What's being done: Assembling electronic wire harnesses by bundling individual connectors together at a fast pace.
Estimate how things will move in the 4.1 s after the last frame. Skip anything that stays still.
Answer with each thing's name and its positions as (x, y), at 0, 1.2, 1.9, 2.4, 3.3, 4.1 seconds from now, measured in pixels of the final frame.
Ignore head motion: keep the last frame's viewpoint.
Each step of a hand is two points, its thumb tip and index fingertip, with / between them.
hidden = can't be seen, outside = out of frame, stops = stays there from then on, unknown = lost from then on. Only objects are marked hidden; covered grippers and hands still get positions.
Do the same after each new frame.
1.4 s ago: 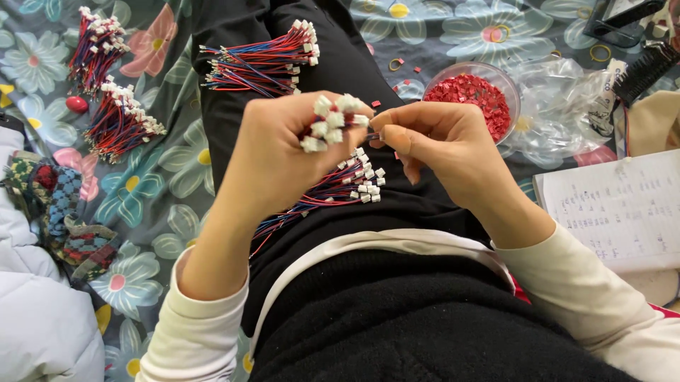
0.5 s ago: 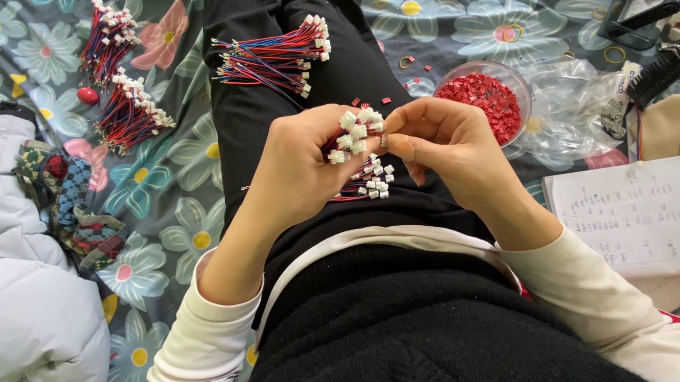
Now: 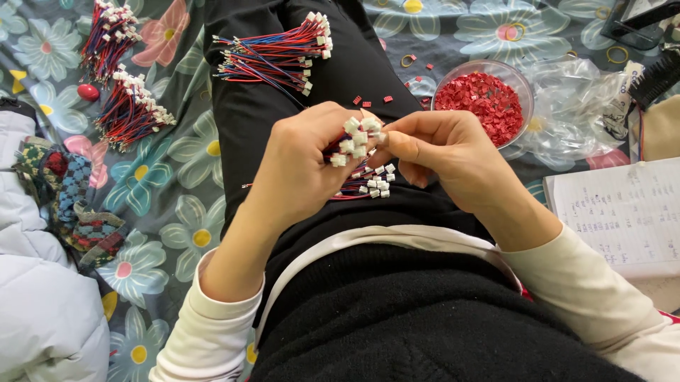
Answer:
bundle of wires with white connectors: (356, 139) (294, 108) (354, 94) (370, 105) (358, 131) (356, 139)
red and blue wire with white connector: (380, 139) (324, 82) hidden hidden hidden hidden
red and blue wire with white connector: hidden (352, 136) (368, 139) (390, 112) (387, 125) (382, 130)
left hand: (375, 142)/(378, 134) (308, 120)/(322, 105) (355, 97)/(354, 95) (387, 113)/(378, 113) (375, 134)/(383, 117) (374, 134)/(380, 135)
right hand: (389, 137)/(375, 145) (356, 152)/(353, 147) (382, 147)/(371, 137) (396, 113)/(387, 115) (394, 123)/(393, 109) (391, 123)/(388, 131)

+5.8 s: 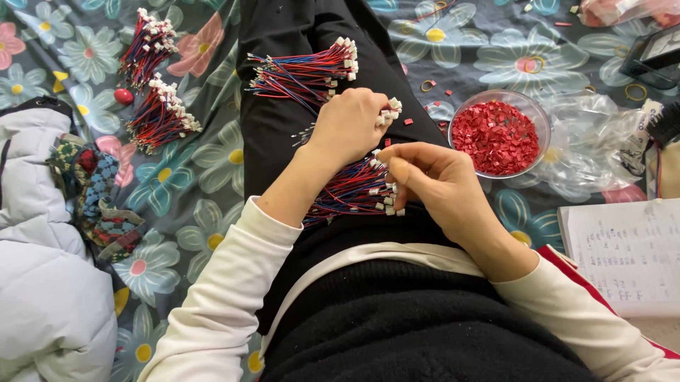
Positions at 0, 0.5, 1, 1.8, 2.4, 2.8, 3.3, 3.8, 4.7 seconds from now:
bundle of wires with white connectors: (385, 112) (388, 135) (385, 140) (374, 156) (382, 160) (349, 102) (412, 110) (396, 124) (395, 144)
red and blue wire with white connector: (376, 157) (407, 141) (412, 141) (402, 150) (402, 150) hidden hidden hidden hidden
red and blue wire with white connector: hidden hidden hidden hidden hidden (405, 174) (408, 156) (420, 158) (422, 147)
left hand: (384, 121)/(378, 117) (408, 142)/(408, 128) (414, 152)/(413, 135) (395, 159)/(397, 158) (402, 158)/(397, 159) (370, 106)/(369, 113) (409, 116)/(401, 112) (432, 138)/(428, 138) (411, 155)/(407, 161)
right hand: (391, 164)/(382, 156) (416, 140)/(410, 137) (422, 138)/(410, 137) (406, 151)/(395, 152) (407, 150)/(398, 155) (417, 177)/(413, 165) (429, 153)/(423, 161) (436, 141)/(431, 149) (429, 137)/(422, 142)

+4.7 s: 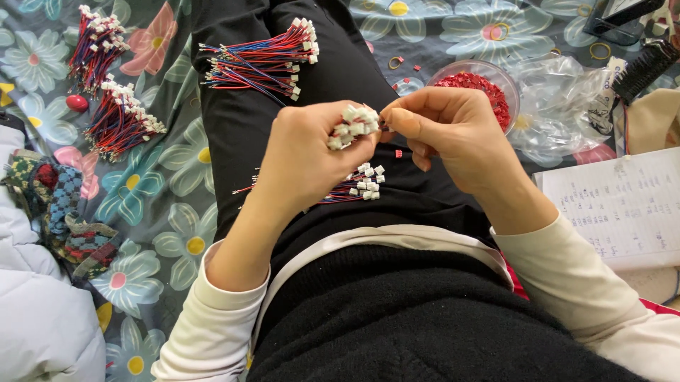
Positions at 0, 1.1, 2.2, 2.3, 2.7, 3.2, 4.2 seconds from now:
bundle of wires with white connectors: (354, 125) (348, 132) (297, 135) (299, 122) (334, 133) (357, 99) (346, 119)
red and blue wire with white connector: hidden hidden hidden hidden (361, 142) (365, 137) (378, 124)
left hand: (372, 135)/(369, 142) (375, 128)/(379, 117) (292, 150)/(279, 140) (302, 128)/(285, 130) (348, 160)/(342, 151) (361, 115)/(344, 114) (363, 134)/(366, 120)
right hand: (389, 114)/(384, 120) (384, 118)/(390, 134) (383, 109)/(371, 102) (380, 111)/(368, 105) (366, 135)/(362, 128) (378, 127)/(373, 122) (385, 115)/(379, 107)

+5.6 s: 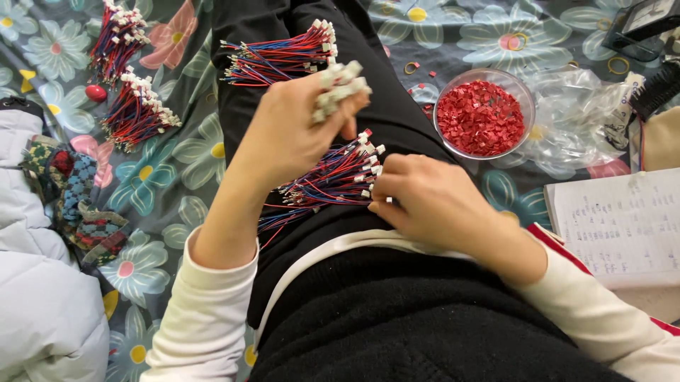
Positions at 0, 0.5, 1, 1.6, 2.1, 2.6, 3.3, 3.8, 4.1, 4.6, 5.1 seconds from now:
bundle of wires with white connectors: (338, 91) (430, 140) (418, 132) (364, 106) (346, 132) (357, 134) (354, 134) (358, 139) (354, 138) (340, 134) (336, 136)
red and blue wire with white connector: hidden hidden hidden (379, 151) (383, 145) (386, 145) (377, 152) (386, 141) (383, 142) (379, 149) (364, 163)
left hand: (366, 100)/(355, 116) (421, 164)/(417, 142) (422, 151)/(415, 138) (388, 126)/(378, 130) (371, 148)/(369, 142) (373, 157)/(373, 152) (373, 153)/(364, 149) (391, 146)/(383, 142) (385, 149)/(383, 146) (372, 163)/(373, 148) (358, 168)/(371, 138)
right hand: (370, 207)/(385, 205) (387, 206)/(380, 196) (381, 201)/(386, 197) (380, 156)/(378, 146) (391, 140)/(385, 141) (384, 145)/(385, 143) (385, 140)/(377, 148) (394, 131)/(388, 143) (385, 140)/(381, 152) (385, 146)/(380, 155) (369, 160)/(374, 181)

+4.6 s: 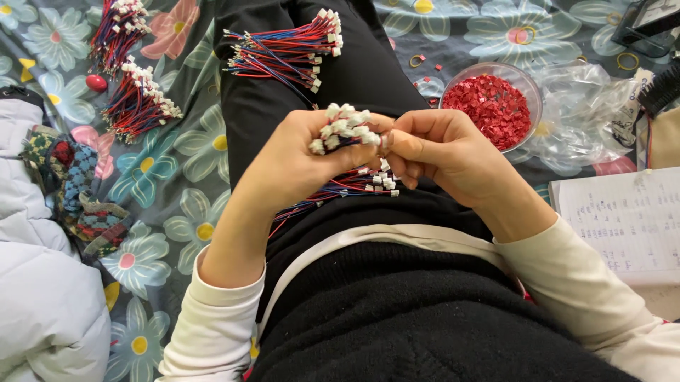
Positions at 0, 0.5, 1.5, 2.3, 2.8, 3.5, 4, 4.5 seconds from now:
bundle of wires with white connectors: (344, 127) (341, 129) (372, 91) (389, 123) (365, 111) (365, 127) (362, 130) (323, 101)
red and blue wire with white connector: (384, 143) (368, 157) hidden hidden hidden hidden hidden hidden
red and blue wire with white connector: hidden hidden (384, 146) (409, 110) (396, 124) (395, 123) (392, 119) (368, 91)
left hand: (377, 157)/(378, 142) (362, 162)/(376, 131) (376, 116)/(362, 111) (405, 119)/(409, 114) (388, 126)/(393, 109) (383, 129)/(381, 128) (384, 136)/(387, 128) (354, 107)/(367, 94)
right hand: (390, 140)/(384, 149) (373, 154)/(379, 176) (400, 149)/(392, 150) (415, 114)/(399, 107) (406, 120)/(395, 103) (400, 123)/(388, 122) (405, 125)/(396, 125) (466, 126)/(488, 109)

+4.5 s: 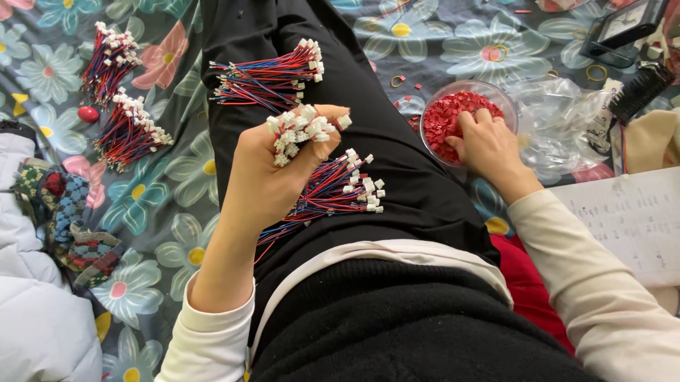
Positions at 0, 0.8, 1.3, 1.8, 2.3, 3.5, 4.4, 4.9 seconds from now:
bundle of wires with white connectors: (302, 133) (267, 131) (256, 126) (368, 113) (351, 101) (329, 153) (278, 121) (272, 113)
red and blue wire with white connector: (343, 122) (317, 126) (302, 121) hidden hidden hidden hidden hidden
handful of small red clips: (463, 127) (385, 187) (384, 188) stops
left hand: (331, 137)/(342, 125) (309, 135)/(321, 124) (293, 123)/(307, 145) (358, 123)/(352, 124) (360, 128)/(352, 119) (351, 169)/(348, 154) (316, 134)/(311, 146) (313, 129)/(299, 150)
right hand: (449, 142)/(468, 125) (373, 149)/(374, 158) (345, 167)/(339, 152) (360, 172)/(347, 165) (378, 137)/(365, 141) (363, 156)/(355, 158) (347, 156)/(342, 140) (350, 156)/(354, 156)

